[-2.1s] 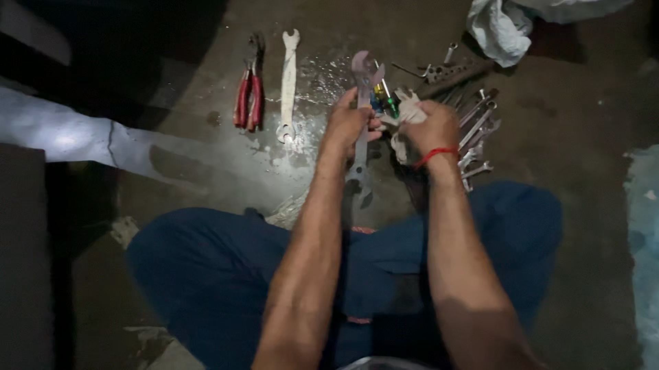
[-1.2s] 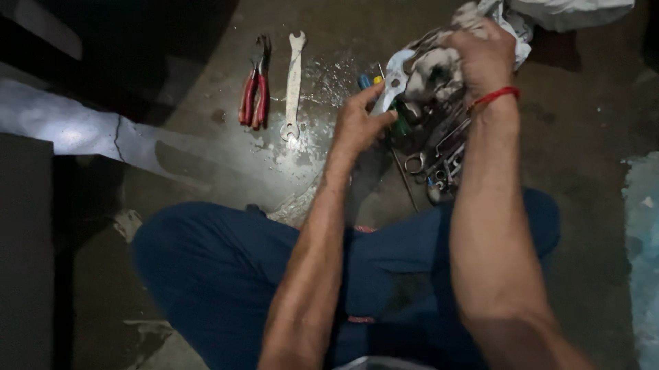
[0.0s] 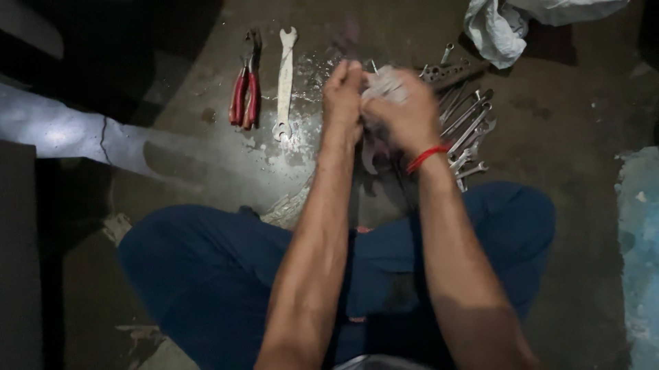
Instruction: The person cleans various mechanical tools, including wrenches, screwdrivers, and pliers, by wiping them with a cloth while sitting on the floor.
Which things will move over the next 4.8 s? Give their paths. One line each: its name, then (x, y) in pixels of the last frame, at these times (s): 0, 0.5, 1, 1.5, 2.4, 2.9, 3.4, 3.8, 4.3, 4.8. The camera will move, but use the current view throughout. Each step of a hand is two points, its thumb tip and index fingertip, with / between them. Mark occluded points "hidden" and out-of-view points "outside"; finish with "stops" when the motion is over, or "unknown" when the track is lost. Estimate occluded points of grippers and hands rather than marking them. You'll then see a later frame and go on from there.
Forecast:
large flat silver wrench: (356, 108) (330, 82) (333, 89) (367, 110) (372, 105) (359, 104) (321, 82) (295, 72) (332, 100) (357, 116)
dirty whitish wiping cloth: (386, 90) (380, 110) (387, 125) (383, 74) (427, 61) (392, 80) (357, 100) (390, 114) (381, 106) (379, 74)
left hand: (356, 64)/(350, 57) (318, 56)/(321, 51) (314, 59)/(318, 51) (367, 81)/(376, 73) (390, 101)/(383, 77) (361, 74)/(361, 63) (303, 43)/(310, 35) (261, 58)/(268, 41) (334, 71)/(339, 68) (355, 78)/(366, 70)
right hand: (367, 102)/(378, 82) (375, 122)/(377, 101) (378, 119)/(377, 107) (367, 77)/(381, 60) (424, 37)/(423, 35) (383, 67)/(387, 62) (339, 104)/(347, 92) (387, 94)/(388, 89) (369, 95)/(372, 84) (363, 72)/(375, 60)

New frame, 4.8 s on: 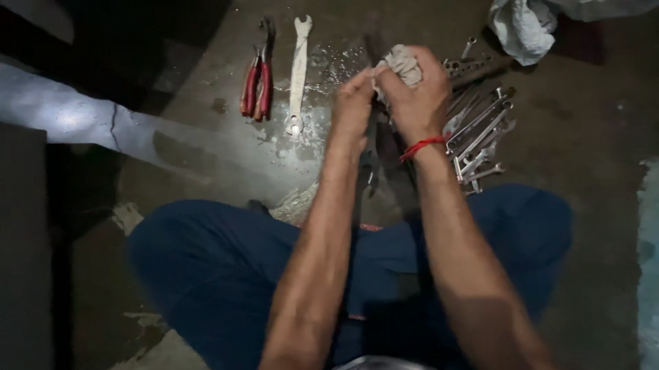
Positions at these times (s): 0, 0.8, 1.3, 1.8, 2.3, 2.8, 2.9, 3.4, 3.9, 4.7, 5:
large flat silver wrench: (373, 113) (368, 107) (378, 111) (354, 95) (325, 75) (313, 80) (330, 87) (371, 114) (367, 110) (323, 70) (313, 69)
dirty whitish wiping cloth: (398, 70) (459, 20) (426, 59) (374, 87) (359, 110) (399, 102) (384, 90) (403, 25) (402, 45) (370, 114) (388, 128)
left hand: (372, 73)/(384, 65) (386, 90)/(385, 64) (391, 79)/(393, 63) (354, 55)/(354, 44) (307, 44)/(312, 36) (286, 58)/(291, 48) (308, 60)/(317, 54) (360, 68)/(373, 65) (358, 60)/(377, 59) (298, 35)/(312, 32) (282, 39)/(286, 39)
right hand: (382, 68)/(395, 56) (456, 0)/outside (434, 25)/(428, 24) (365, 87)/(373, 75) (348, 119)/(351, 109) (394, 94)/(397, 83) (381, 92)/(384, 76) (404, 14)/(408, 3) (397, 37)/(403, 31) (357, 119)/(359, 108) (381, 120)/(381, 111)

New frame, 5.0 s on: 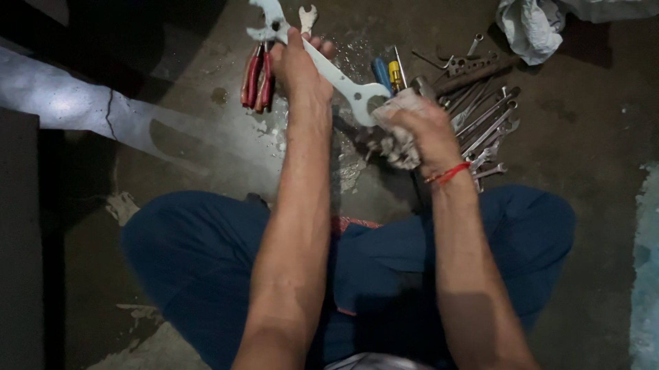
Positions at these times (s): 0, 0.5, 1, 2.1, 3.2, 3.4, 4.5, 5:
large flat silver wrench: (320, 63) (357, 83) (337, 86) (315, 69) (306, 82) stops
dirty whitish wiping cloth: (399, 125) (384, 90) (393, 131) (398, 157) (398, 157) (398, 157) (398, 157) (382, 132)
long blue-handled screwdriver: (402, 127) (402, 127) (402, 127) (402, 127) (400, 119) (401, 121) (387, 113) (358, 106)
left hand: (290, 31)/(294, 30) (349, 57)/(339, 47) (328, 59)/(317, 52) (310, 76)/(311, 61) (392, 107)/(389, 97) (385, 107)/(385, 96) (358, 63)/(385, 93) (365, 99)/(357, 69)
right hand: (389, 118)/(389, 107) (365, 96)/(380, 81) (380, 136)/(395, 122) (325, 95)/(318, 83) (396, 103)/(399, 95) (388, 107)/(399, 101) (380, 88)/(389, 66) (378, 158)/(375, 120)

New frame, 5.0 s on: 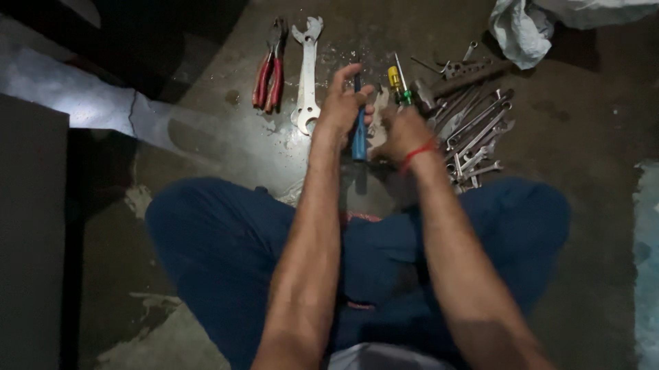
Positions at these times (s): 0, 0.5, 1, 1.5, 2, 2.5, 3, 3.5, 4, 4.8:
dirty whitish wiping cloth: (381, 125) (397, 107) (394, 70) (430, 53) (460, 67) (416, 89) (402, 106) (389, 112) (394, 124) (404, 91)
long blue-handled screwdriver: (358, 95) (362, 95) (377, 97) (349, 100) (356, 102) (389, 80) (369, 86) (364, 77) (331, 69) (373, 83)
left hand: (365, 95)/(357, 67) (360, 96)/(362, 82) (380, 101)/(377, 84) (367, 98)/(354, 87) (360, 99)/(339, 121) (386, 88)/(382, 102) (371, 76)/(372, 83) (363, 71)/(364, 74) (313, 51)/(325, 44) (370, 71)/(375, 67)
right hand: (377, 150)/(374, 115) (388, 106)/(393, 92) (383, 74)/(398, 52) (421, 57)/(436, 40) (490, 46)/(489, 37) (429, 68)/(425, 58) (397, 96)/(405, 78) (375, 107)/(384, 88) (382, 121)/(389, 104) (395, 78)/(402, 62)

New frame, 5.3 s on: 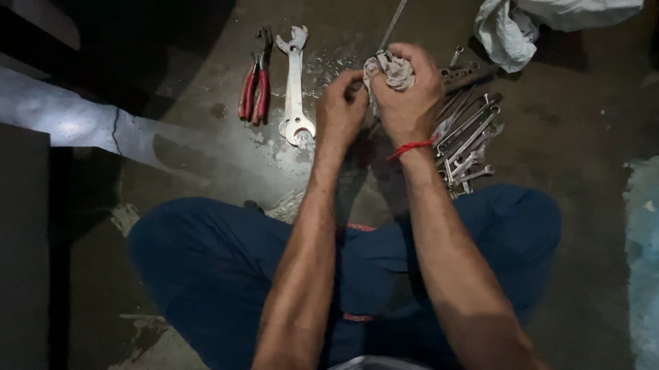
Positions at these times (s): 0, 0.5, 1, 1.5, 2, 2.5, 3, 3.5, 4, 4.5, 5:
dirty whitish wiping cloth: (389, 74) (398, 75) (443, 82) (412, 94) (380, 105) (364, 111) (391, 136) (392, 111) (389, 84) (411, 72) (431, 67)
long blue-handled screwdriver: (368, 82) (343, 105) (338, 103) (371, 94) (352, 81) (325, 62) (311, 68) (353, 87) (373, 93) (373, 96) (346, 108)
left hand: (365, 89)/(363, 75) (354, 110)/(354, 94) (338, 107)/(341, 95) (364, 99)/(369, 96) (355, 65)/(351, 54) (320, 49)/(310, 41) (292, 56)/(291, 45) (341, 72)/(346, 59) (371, 81)/(376, 65) (377, 98)/(377, 86) (361, 109)/(356, 98)
right hand: (374, 71)/(389, 51) (388, 81)/(399, 56) (462, 57)/(464, 57) (415, 75)/(417, 68) (368, 92)/(378, 74) (350, 117)/(360, 94) (397, 115)/(394, 111) (383, 100)/(387, 84) (378, 82)/(394, 63) (397, 72)/(417, 51) (421, 65)/(441, 48)

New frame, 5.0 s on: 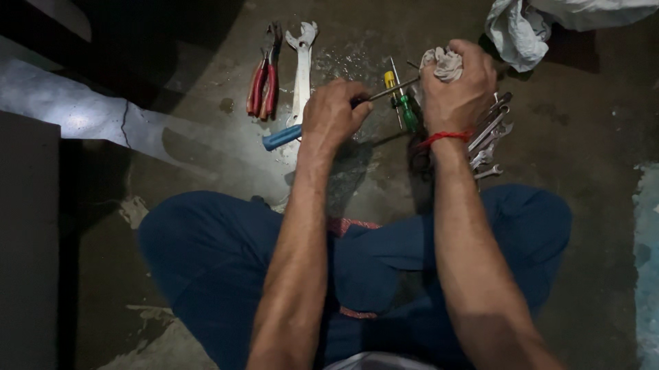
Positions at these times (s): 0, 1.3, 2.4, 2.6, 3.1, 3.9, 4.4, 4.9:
dirty whitish wiping cloth: (443, 65) (403, 102) (381, 111) (385, 128) (386, 128) (392, 144) (415, 155) (415, 155)
long blue-handled screwdriver: (356, 104) (378, 88) (361, 91) (349, 90) (357, 94) (358, 100) (353, 97) (333, 96)
left hand: (371, 106)/(366, 94) (383, 67)/(385, 64) (353, 72)/(360, 63) (337, 70)/(345, 62) (362, 82)/(358, 66) (363, 102)/(351, 80) (349, 104)/(346, 86) (336, 99)/(329, 82)
right hand: (433, 63)/(454, 46) (392, 87)/(400, 75) (378, 98)/(380, 85) (376, 114)/(371, 105) (381, 111)/(380, 102) (380, 149)/(395, 127) (360, 117)/(355, 102) (342, 112)/(337, 101)

